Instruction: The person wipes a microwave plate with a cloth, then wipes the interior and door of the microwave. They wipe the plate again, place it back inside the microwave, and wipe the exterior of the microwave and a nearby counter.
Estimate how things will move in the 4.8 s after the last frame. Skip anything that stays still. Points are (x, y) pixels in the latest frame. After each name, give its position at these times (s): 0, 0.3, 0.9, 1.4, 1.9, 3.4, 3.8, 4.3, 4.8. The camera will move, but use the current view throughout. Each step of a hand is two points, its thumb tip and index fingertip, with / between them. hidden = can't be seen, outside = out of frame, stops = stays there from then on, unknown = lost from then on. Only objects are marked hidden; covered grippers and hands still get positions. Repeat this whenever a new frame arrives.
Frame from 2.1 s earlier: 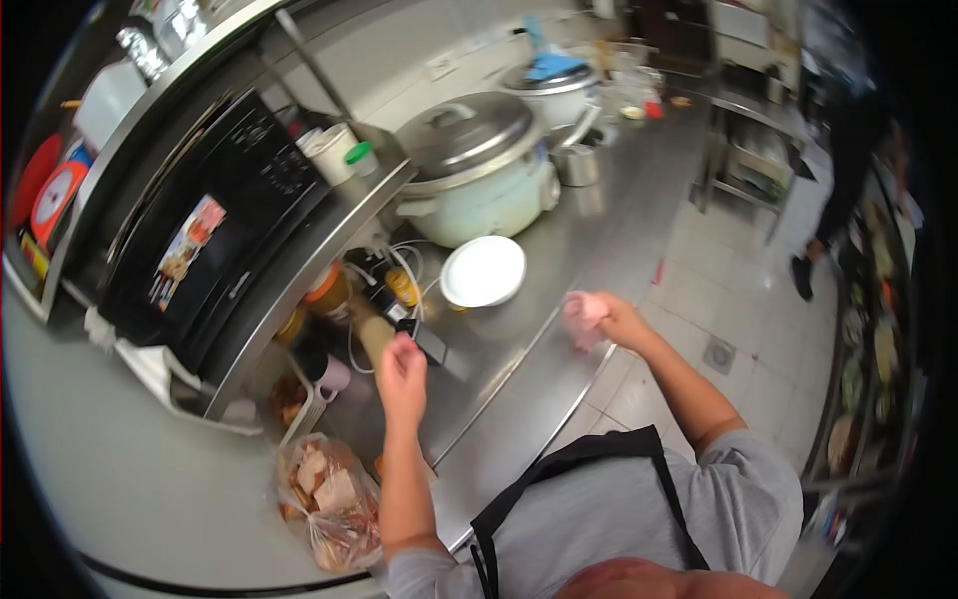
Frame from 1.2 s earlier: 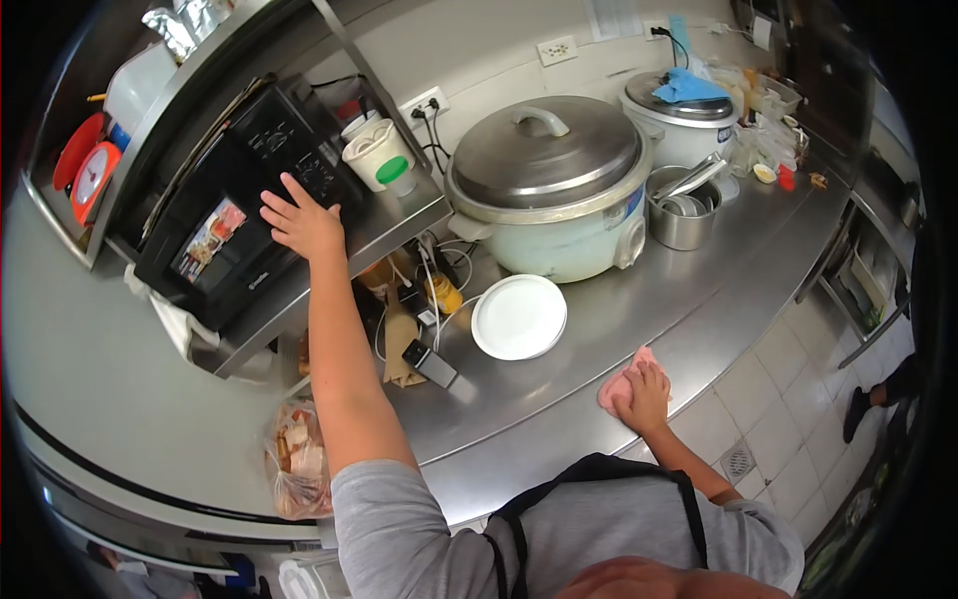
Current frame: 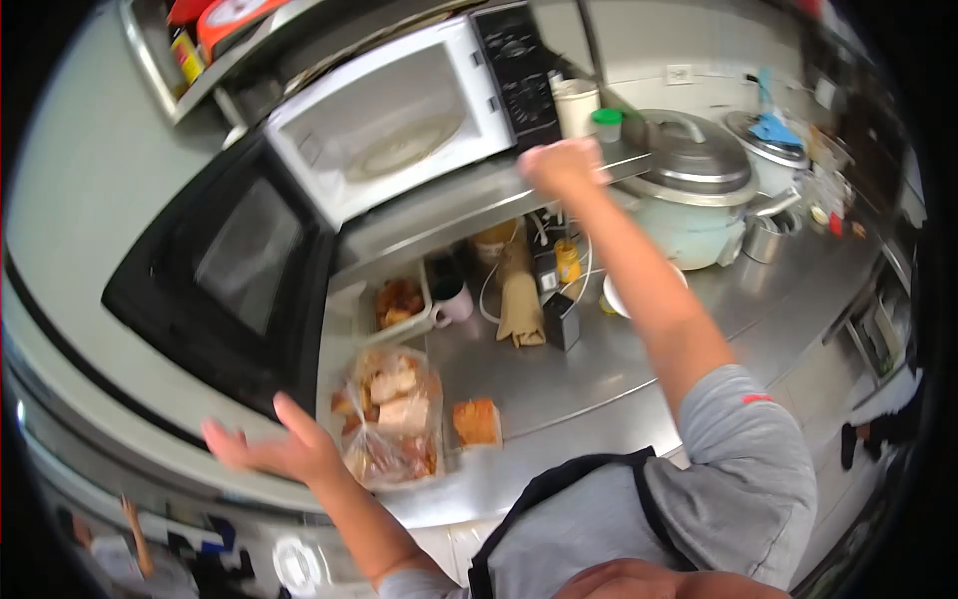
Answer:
pink cloth: (551, 159) (421, 228) (525, 178) (531, 183) (532, 182) (768, 307) (747, 282) (757, 306) (768, 307)
black microwave door: (232, 277) (251, 262) (290, 249) stops
round glass microwave plate: (404, 147) (404, 147) (408, 143) (412, 143) (425, 178) (739, 333) (747, 353) (737, 324) (743, 321)
left hand: (272, 399)/(207, 426) (350, 183)/(312, 166) (369, 167)/(337, 177) (359, 150)/(371, 152) (364, 225)/(374, 210) (692, 337)/(696, 335) (703, 346)/(708, 345) (686, 328)/(689, 327) (685, 330)/(688, 327)
right hand: (537, 170)/(546, 168) (441, 237)/(433, 231) (537, 190)/(530, 178) (533, 192)/(525, 181) (538, 187)/(535, 178) (771, 319)/(770, 303) (750, 298)/(747, 282) (758, 323)/(756, 311) (767, 324)/(765, 312)

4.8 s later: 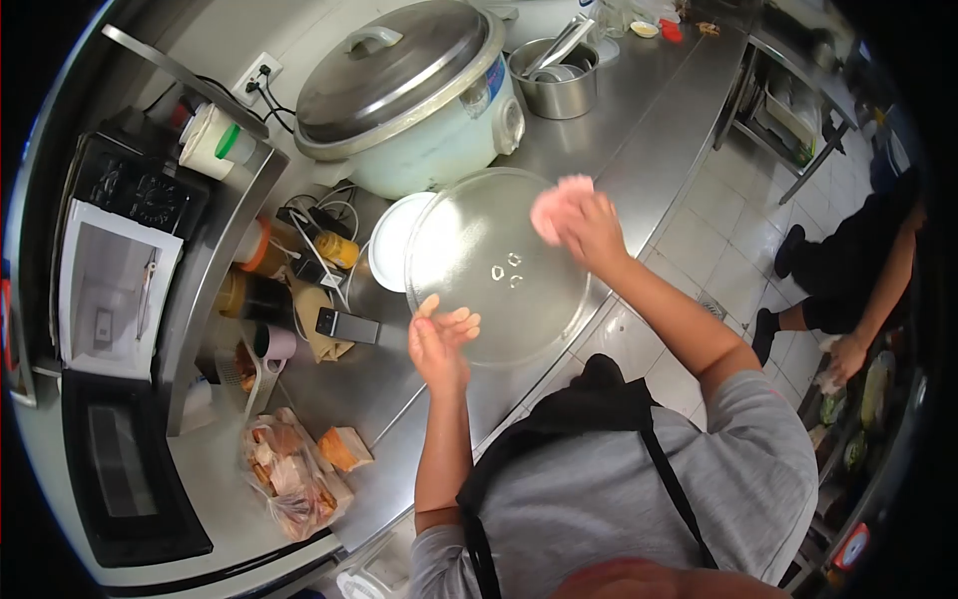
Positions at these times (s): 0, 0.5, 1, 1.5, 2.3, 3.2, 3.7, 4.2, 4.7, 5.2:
pink cloth: (557, 208) (552, 231) (482, 225) (541, 261) (530, 258) (176, 290) (106, 312) (130, 328) (154, 274) (108, 230)
round glass microwave plate: (500, 267) (503, 281) (512, 291) (530, 287) (509, 251) stops
microwave roller ring: (147, 292) (147, 292) (147, 292) (147, 292) (147, 292) (232, 445) (389, 444) (392, 402) stops
left hand: (418, 321)/(435, 301) (428, 327)/(440, 312) (439, 329)/(448, 312) (468, 306)/(479, 299) (318, 271)/(320, 261) (235, 482)/(235, 481) (376, 465)/(374, 462) (389, 458)/(382, 445) (388, 490)/(375, 485) (378, 493)/(367, 485)
right hand: (565, 229)/(553, 218) (554, 254)/(545, 240) (482, 250)/(477, 237) (546, 274)/(544, 264) (529, 272)/(522, 265) (163, 316)/(177, 295) (97, 322)/(99, 305) (134, 333)/(138, 324) (153, 277)/(154, 270) (132, 259)/(133, 249)

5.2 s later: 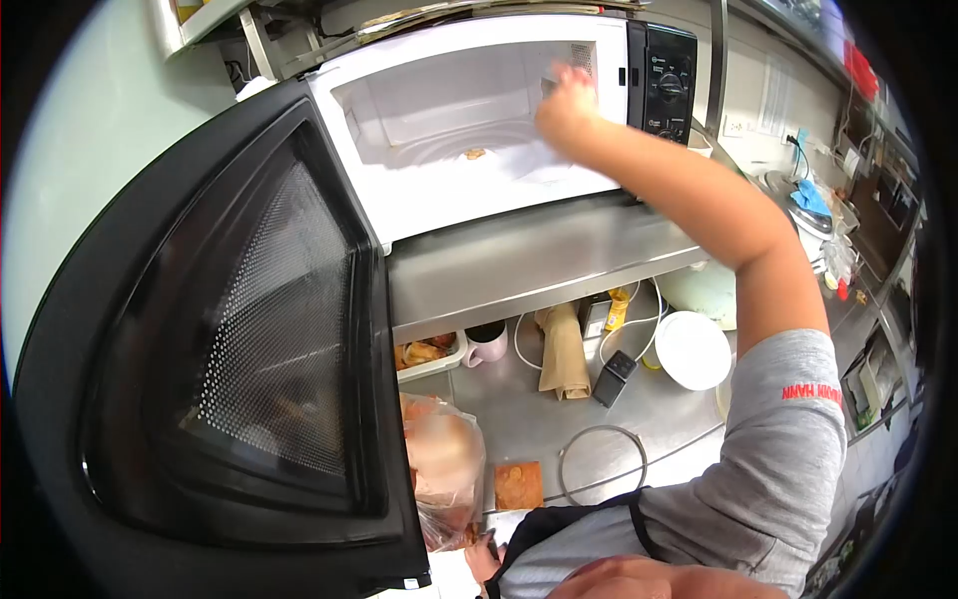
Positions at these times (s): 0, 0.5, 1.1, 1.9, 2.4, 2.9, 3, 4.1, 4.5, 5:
pink cloth: (567, 81) (396, 190) (558, 54) (352, 126) (333, 200) (302, 272) (322, 186) (356, 182) (393, 237) (363, 228)
black microwave door: (247, 344) (247, 344) (247, 344) (247, 344) (247, 344) (224, 359) (224, 357) (234, 333) stops
left hand: (504, 544)/(492, 530) (496, 545)/(490, 536) (495, 539)/(496, 535) (499, 543)/(497, 536) (499, 562)/(497, 555) (292, 585)/(189, 550) (286, 569)/(186, 546) (284, 567)/(183, 538) (287, 568)/(193, 543) (290, 567)/(196, 543)
right hand: (560, 135)/(559, 128) (403, 202)/(397, 202) (594, 68)/(579, 53) (349, 165)/(333, 146) (353, 235)/(338, 219) (311, 317)/(297, 305) (312, 257)/(297, 236) (326, 177)/(322, 162) (374, 209)/(376, 212) (343, 239)/(346, 232)

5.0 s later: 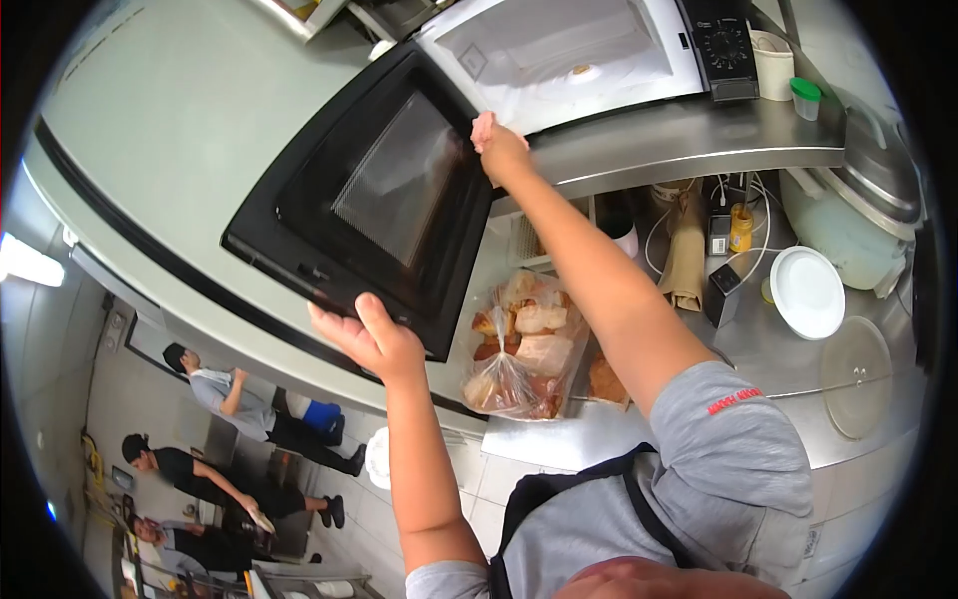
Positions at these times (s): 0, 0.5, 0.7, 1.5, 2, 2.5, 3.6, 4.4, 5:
pink cloth: (485, 132) (439, 292) (415, 185) (457, 234) (364, 284) (250, 212) (343, 187) (431, 337) (449, 287)
black microwave door: (377, 195) (369, 197) (366, 205) (358, 216) (339, 220) (361, 241) (329, 225) (357, 229) (369, 222)
left hand: (360, 298)/(316, 285) (365, 298)/(311, 293) (361, 298)/(307, 291) (350, 318)/(310, 295) (344, 337)/(303, 297) (361, 306)/(310, 291) (366, 307)/(305, 300) (395, 447)/(385, 427) (429, 345)/(389, 325)
right hand: (469, 140)/(473, 136) (439, 295)/(434, 281) (404, 178)/(393, 159) (441, 216)/(427, 187) (365, 287)/(353, 272) (269, 213)/(236, 210) (273, 141)/(288, 172) (458, 381)/(418, 361) (462, 290)/(446, 279)

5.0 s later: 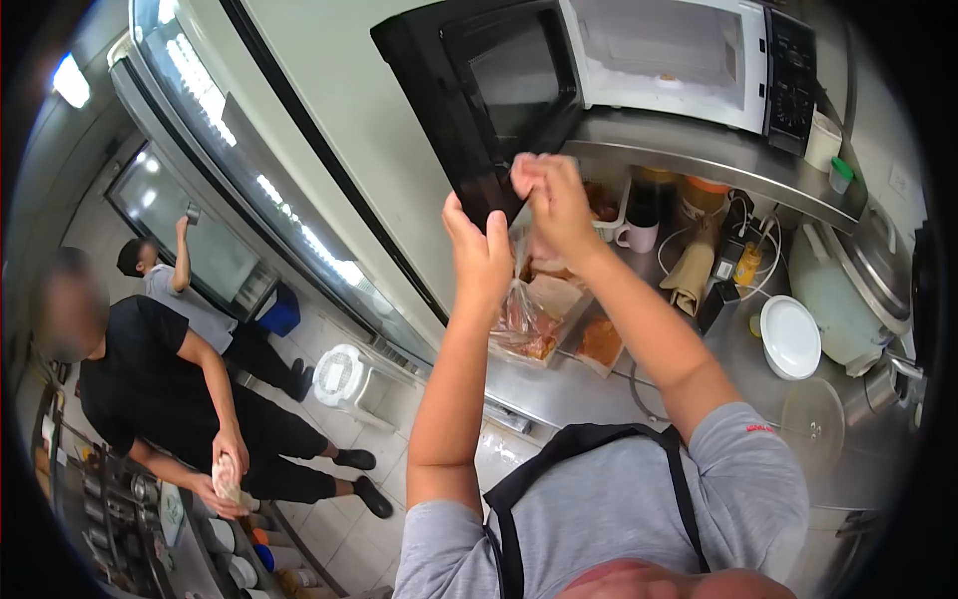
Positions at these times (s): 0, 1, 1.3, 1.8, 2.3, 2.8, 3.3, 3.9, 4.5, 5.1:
pink cloth: (528, 175) (566, 150) (540, 240) (827, 425) (819, 447) (857, 432) (840, 441) (841, 458) (833, 465) (798, 462)
black microwave door: (486, 93) (493, 87) (569, 102) (874, 196) stops
round glass microwave plate: (811, 425) (811, 425) (811, 425) (811, 425) (811, 425) (827, 460) (834, 458) (842, 453) (828, 455) (832, 436)
left hand: (498, 213)/(462, 186) (499, 214)/(459, 193) (497, 212)/(456, 195) (681, 331)/(666, 302) (787, 419)/(781, 426) (806, 466)/(812, 448) (812, 447)/(822, 429) (815, 442)/(830, 425) (802, 404)/(806, 415) (812, 385)/(808, 398)
right hand: (539, 183)/(530, 167) (577, 125)/(564, 120) (559, 250)/(543, 232) (849, 407)/(849, 395) (807, 450)/(815, 436) (850, 425)/(854, 417) (827, 430)/(837, 414) (822, 441)/(831, 426) (853, 485)/(847, 444) (839, 470)/(813, 436)

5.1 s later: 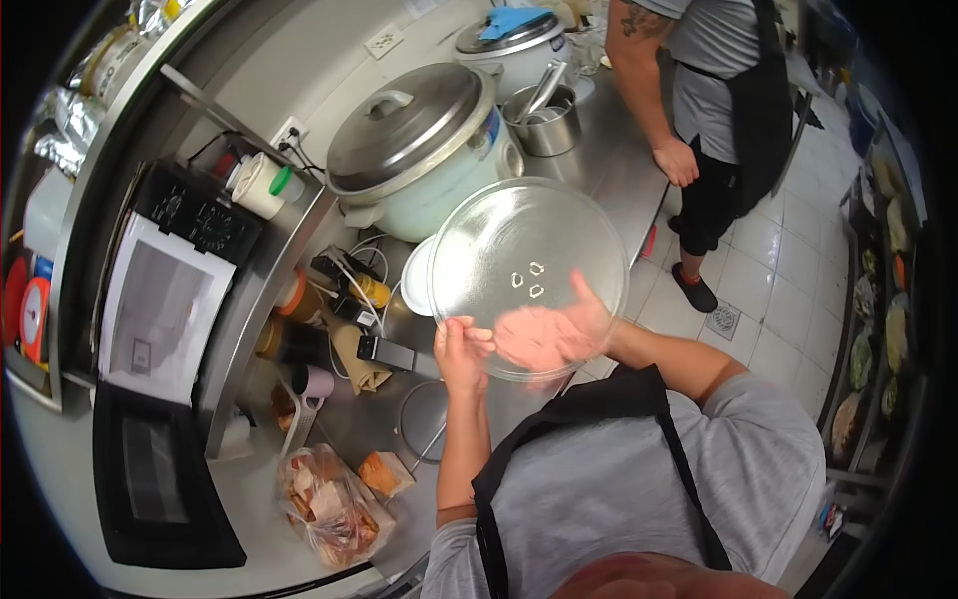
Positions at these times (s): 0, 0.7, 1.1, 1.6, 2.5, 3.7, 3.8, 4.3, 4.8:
pink cloth: (534, 340) (552, 301) (511, 270) (510, 260) (487, 276) (498, 293) (504, 280) (558, 268) (548, 271)
round glass microwave plate: (528, 279) (470, 303) (455, 291) (477, 282) (507, 278) (531, 287) (532, 285) (574, 287) (578, 287)
left hand: (445, 319)/(464, 319) (405, 354)/(423, 341) (403, 349)/(420, 335) (427, 333)/(440, 323) (455, 319)/(463, 310) (468, 314)/(485, 298) (471, 310)/(488, 293) (504, 303)/(526, 298) (509, 306)/(528, 300)
right hand: (577, 266)/(513, 314) (537, 286)/(530, 290) (503, 279)/(493, 267) (504, 263)/(502, 258) (475, 265)/(469, 255) (510, 328)/(476, 289) (509, 349)/(483, 312) (557, 288)/(546, 256) (552, 292)/(535, 271)

